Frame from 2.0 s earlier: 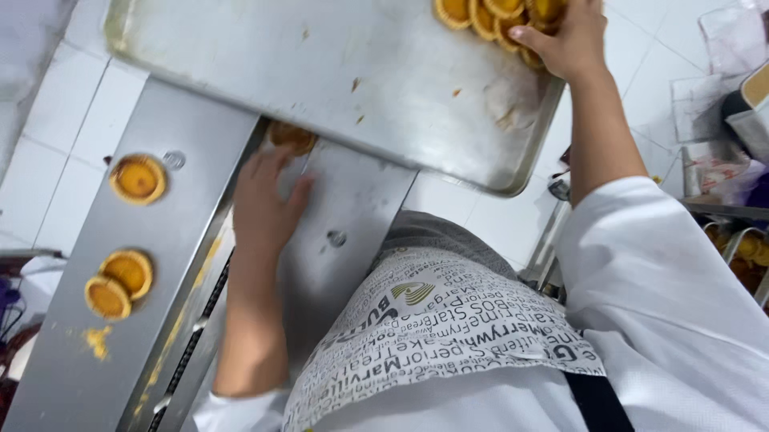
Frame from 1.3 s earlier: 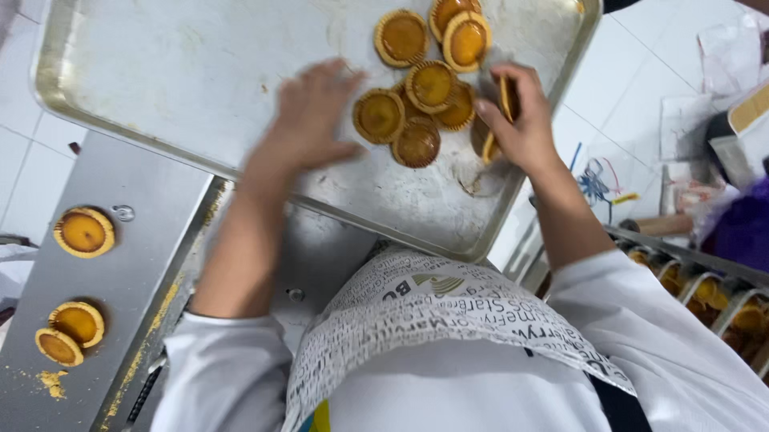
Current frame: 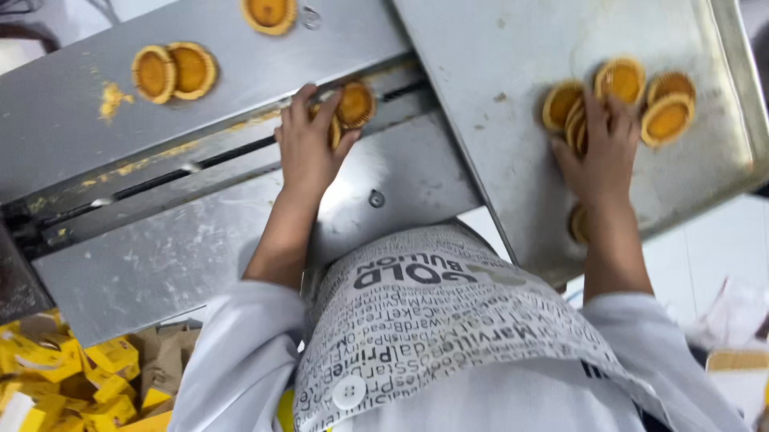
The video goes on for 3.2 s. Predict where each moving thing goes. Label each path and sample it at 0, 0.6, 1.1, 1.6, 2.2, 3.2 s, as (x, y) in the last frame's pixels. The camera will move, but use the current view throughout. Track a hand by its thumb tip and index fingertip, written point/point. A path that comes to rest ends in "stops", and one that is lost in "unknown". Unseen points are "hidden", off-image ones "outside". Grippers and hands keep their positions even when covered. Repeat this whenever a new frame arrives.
worn metal baking tray: (589, 108) (589, 108) (589, 108) (589, 108) (523, 112) (492, 327)
small stack of egg tarts: (585, 126) (375, 109) (235, 137) (177, 155) hidden hidden
pair of egg tarts: (341, 113) (196, 165) (196, 165) hidden hidden hidden
left hand: (362, 136)/(338, 93) (207, 200)/(166, 181) (130, 274)/(106, 260) (119, 248)/(102, 234) (341, 145)/(335, 113) (602, 142)/(631, 95)
right hand: (555, 142)/(590, 92) (373, 135)/(371, 91) (227, 181)/(222, 122) (219, 165)/(220, 137) (556, 227)/(615, 215) outside

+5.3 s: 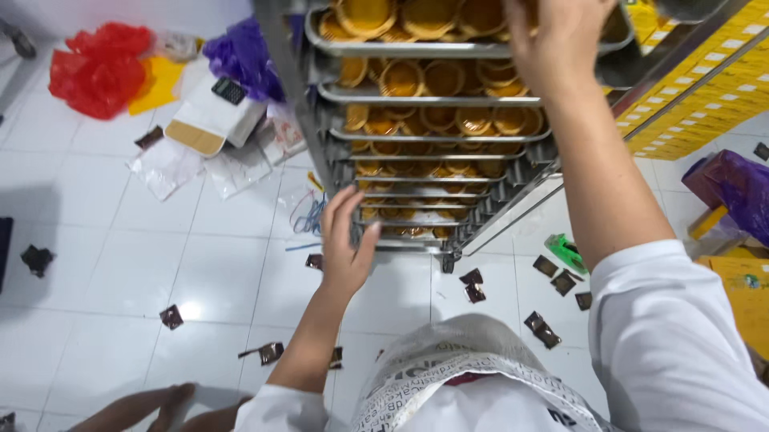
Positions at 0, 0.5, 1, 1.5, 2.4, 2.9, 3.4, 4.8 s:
metal tray full of egg tarts: (463, 24) (549, 22) outside outside outside outside outside outside
left hand: (374, 228)/(366, 198) (477, 160)/(478, 142) outside outside outside outside outside outside
right hand: (517, 7)/outside (574, 311)/(556, 307) (558, 289)/(505, 272) (460, 405)/(407, 399) outside outside outside outside

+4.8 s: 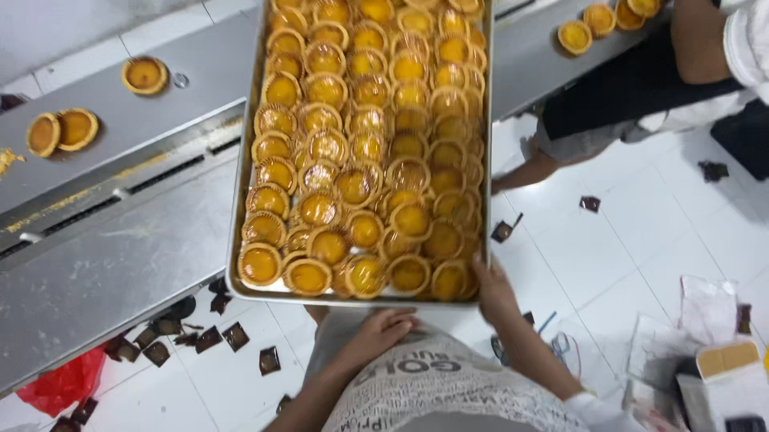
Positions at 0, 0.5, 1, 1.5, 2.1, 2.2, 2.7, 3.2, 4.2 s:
metal tray full of egg tarts: (367, 144) (401, 143) (410, 142) (397, 114) stops
egg tart: hidden hidden hidden (352, 157) (350, 161) (351, 159) (202, 182) (102, 176) (76, 162)
stack of egg tarts: hidden hidden hidden hidden (427, 184) (428, 179) (410, 149) (274, 137) outside
left hand: (411, 329)/(417, 316) (321, 266)/(326, 260) (321, 249)/(319, 258) (308, 165)/(324, 166) (358, 168)/(356, 156) (357, 166)/(357, 156) (236, 202)/(216, 176) (192, 194)/(136, 184) outside
right hand: (477, 259)/(480, 254) (557, 197)/(558, 204) (538, 205)/(528, 211) (492, 172)/(494, 161) (406, 195)/(423, 158) (405, 184)/(427, 149) (403, 161)/(408, 128) (276, 120)/(273, 108) outside

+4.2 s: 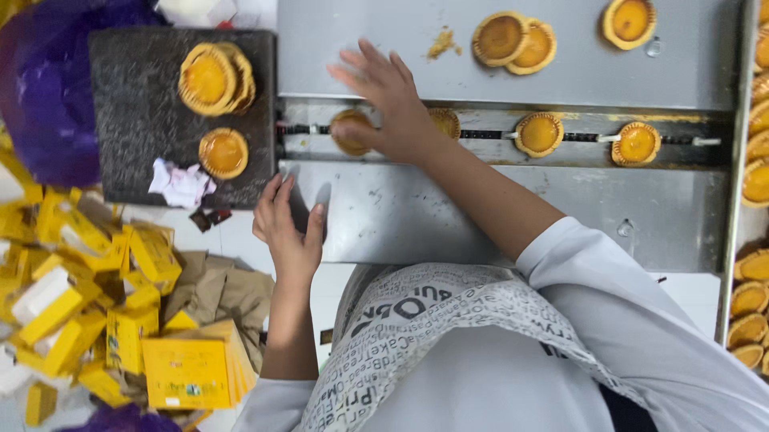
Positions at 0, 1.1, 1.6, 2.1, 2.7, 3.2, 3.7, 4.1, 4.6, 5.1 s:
handful of egg tarts: hidden outside outside (737, 174) (599, 169) outside outside outside hidden hidden
stack of egg tarts: hidden outside outside outside outside outside outside outside (633, 145) (579, 150)
egg tart: hidden hidden hidden hidden hidden hidden outside outside (602, 81) (602, 81)
left hand: (321, 211)/(293, 185) (734, 215)/outside (740, 150)/outside (572, 165)/(571, 124) (484, 165)/(472, 111) (602, 156)/(593, 142) outside outside (545, 99)/(541, 80) (412, 184)/(415, 171)
right hand: (331, 137)/(329, 75) outside outside outside outside outside outside outside (616, 169)/(630, 126) (561, 150)/(584, 126)

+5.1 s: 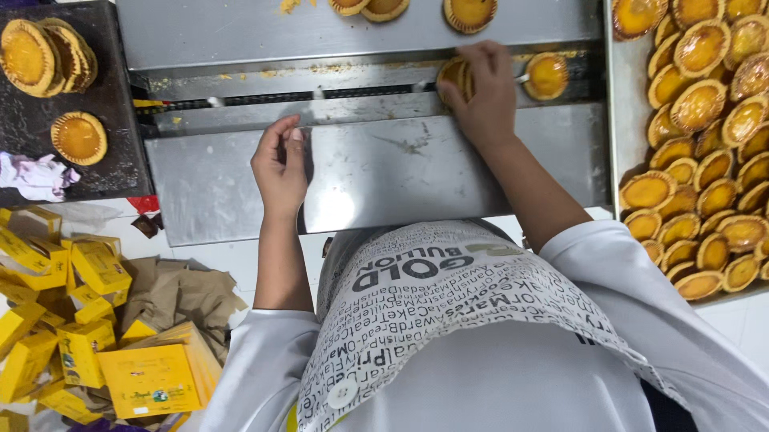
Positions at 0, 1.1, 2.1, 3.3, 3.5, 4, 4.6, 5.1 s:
stack of egg tarts: (458, 82) (427, 86) hidden hidden hidden hidden hidden hidden
stack of egg tarts: hidden hidden (682, 57) (624, 28) (431, 77) (468, 78) (332, 97) hidden
pair of egg tarts: hidden hidden outside (420, 92) (420, 92) hidden hidden hidden
left hand: (295, 138)/(298, 124) (312, 118)/(315, 103) (617, 6)/outside (321, 111)/(279, 81) (262, 146)/(225, 127) (232, 164)/(213, 145) (229, 146)/(214, 129) (486, 91)/(490, 66)
right hand: (443, 85)/(460, 56) (455, 82)/(467, 49) (647, 67)/(701, 24) (583, 54)/outside (415, 112)/(421, 52) (441, 81)/(452, 47) (329, 146)/(338, 120) (704, 158)/(714, 138)

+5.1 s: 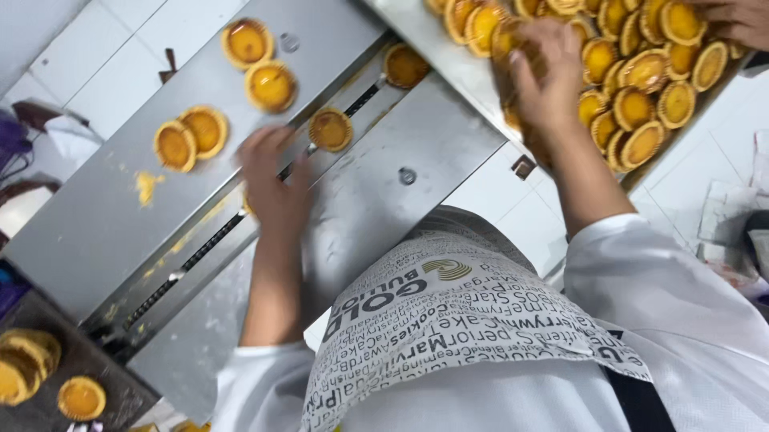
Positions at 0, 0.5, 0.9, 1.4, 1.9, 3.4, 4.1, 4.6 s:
handful of egg tarts: hidden (453, 11) (455, 44) (359, 113) (253, 214) hidden hidden hidden
stack of egg tarts: hidden outside outside outside (387, 25) (94, 355) hidden hidden
left hand: (302, 156)/(291, 135) (492, 77)/outside (466, 59)/(469, 25) (383, 132)/(337, 94) (277, 229)/(195, 227) (181, 374)/(170, 370) (228, 251)/(194, 245) (515, 168)/(553, 108)
right hand: (524, 59)/(515, 40) outside outside outside (386, 39)/outside (116, 345)/(104, 325) (428, 161)/(426, 149) unknown

